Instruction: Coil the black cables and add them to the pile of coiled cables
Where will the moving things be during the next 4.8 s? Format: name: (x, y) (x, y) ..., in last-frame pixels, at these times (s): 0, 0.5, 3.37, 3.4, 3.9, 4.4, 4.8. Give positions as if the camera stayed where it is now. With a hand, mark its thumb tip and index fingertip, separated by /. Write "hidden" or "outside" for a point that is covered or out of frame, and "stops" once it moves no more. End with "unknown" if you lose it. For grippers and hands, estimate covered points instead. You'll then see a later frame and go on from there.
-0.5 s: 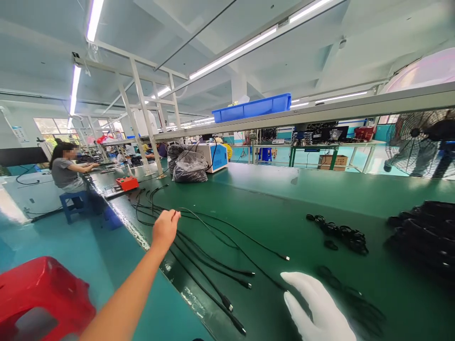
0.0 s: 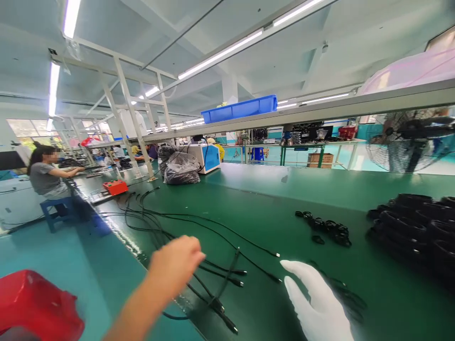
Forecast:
black cable: (213, 298) (290, 316) (331, 298) (332, 298) (328, 300) (329, 288) (317, 313)
left hand: (195, 256)/(195, 261) (274, 296)/(284, 303) (283, 271)/(287, 287) (278, 272)/(283, 286) (299, 301)/(297, 311) (275, 282)/(283, 291) (292, 302)/(294, 308)
right hand: (292, 277)/(285, 266) (296, 284)/(273, 300) (354, 297)/(312, 276) (360, 291)/(321, 273) (326, 287)/(301, 279) (360, 279)/(336, 274) (308, 298)/(292, 297)

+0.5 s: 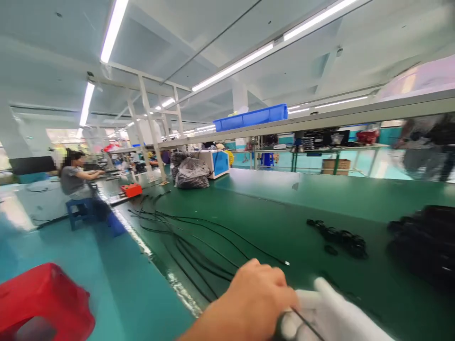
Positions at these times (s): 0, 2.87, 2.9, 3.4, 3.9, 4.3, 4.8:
black cable: (291, 317) (334, 303) (335, 303) (331, 305) (332, 293) (320, 317) (318, 299)
left hand: (276, 297)/(286, 305) (287, 275)/(291, 292) (281, 276)/(287, 292) (302, 305)/(299, 314) (279, 286)/(286, 296) (295, 306)/(296, 312) (277, 278)/(282, 295)
right hand: (298, 287)/(276, 302) (353, 300)/(313, 279) (359, 294)/(322, 276) (327, 291)/(303, 283) (359, 282)/(337, 278) (309, 300)/(295, 300) (328, 281)/(307, 271)

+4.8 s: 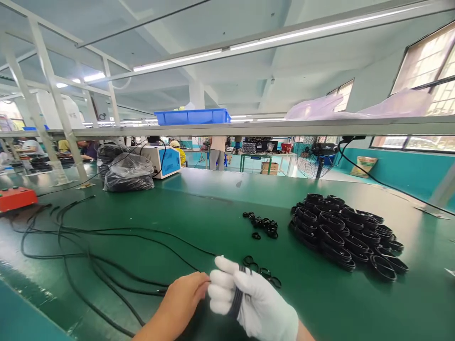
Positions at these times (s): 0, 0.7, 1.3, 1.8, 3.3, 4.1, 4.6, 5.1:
black cable: (237, 294) (222, 334) (230, 329) (237, 308) (253, 326) (236, 325) (232, 302) (229, 304)
left hand: (209, 283)/(212, 299) (213, 317)/(208, 300) (221, 303)/(221, 309) (235, 296)/(233, 293) (236, 322)/(256, 307) (223, 310)/(245, 318) (219, 297)/(235, 300) (221, 299)/(226, 294)
right hand: (241, 277)/(228, 271) (216, 318)/(199, 324) (222, 320)/(205, 339) (243, 317)/outside unknown

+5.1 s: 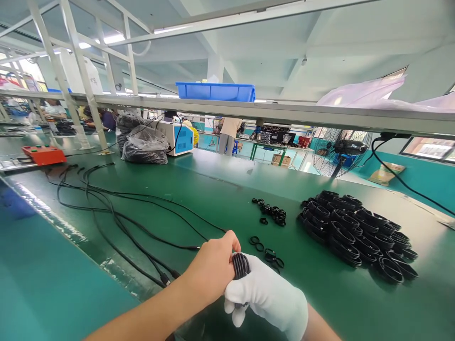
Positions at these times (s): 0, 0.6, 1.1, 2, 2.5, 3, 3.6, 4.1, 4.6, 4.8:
black cable: (240, 268) (246, 281) (253, 271) (259, 268) (268, 251) (257, 256) (249, 272) (253, 267) (269, 274) (277, 269)
small black tie band: hidden hidden hidden (255, 237) (253, 256) (244, 263) (253, 288) (243, 268) (254, 289) (256, 281)
left hand: (232, 264)/(237, 261) (230, 267)/(247, 271) (240, 261)/(252, 251) (251, 240)/(254, 244) (257, 253)/(248, 264) (238, 268)/(237, 273) (248, 297)/(258, 268) (239, 255)/(243, 266) (238, 286)/(247, 302) (241, 274)/(249, 286)
right hand: (227, 297)/(222, 295) (234, 317)/(239, 298) (240, 292)/(232, 286) (251, 297)/(241, 281) (258, 258)/(261, 249) (252, 268)/(254, 258) (237, 294)/(244, 245) (250, 298)/(245, 270) (264, 305)/(252, 267) (275, 305)/(262, 264)

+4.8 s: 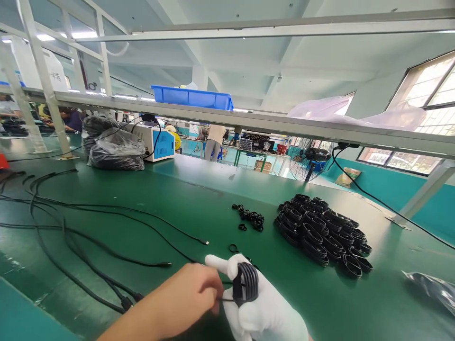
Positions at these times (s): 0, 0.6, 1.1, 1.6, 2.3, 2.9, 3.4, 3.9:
black cable: (246, 284) (236, 283) (225, 277) (223, 286) (224, 277) (224, 277) (217, 284) (218, 278)
left hand: (211, 292)/(220, 305) (218, 270)/(229, 252) (230, 256)/(224, 257) (232, 260)/(219, 261) (224, 278)/(216, 281) (220, 278)/(214, 287) (202, 278)/(219, 272) (204, 264)/(219, 265)
right hand: (240, 328)/(233, 279) (237, 310)/(209, 274) (232, 255)/(213, 264) (222, 270)/(212, 272) (216, 295)/(212, 280) (207, 300)/(211, 283) (208, 321)/(204, 291) (208, 305)/(202, 279)

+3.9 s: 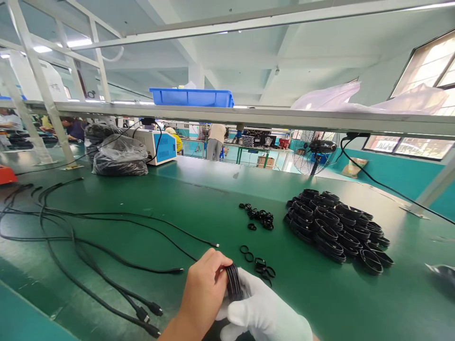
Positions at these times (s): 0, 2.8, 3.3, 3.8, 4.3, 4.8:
black cable: (233, 283) (377, 234) (370, 241) (283, 261) (242, 286) (246, 302)
left hand: (218, 269)/(232, 269) (233, 275)/(234, 279) unknown
right hand: (228, 315)/(217, 285) (367, 209)/(364, 207) (364, 226)/(367, 223) (289, 272)/(275, 243) (261, 285)/(256, 286) (267, 307)/(267, 300)

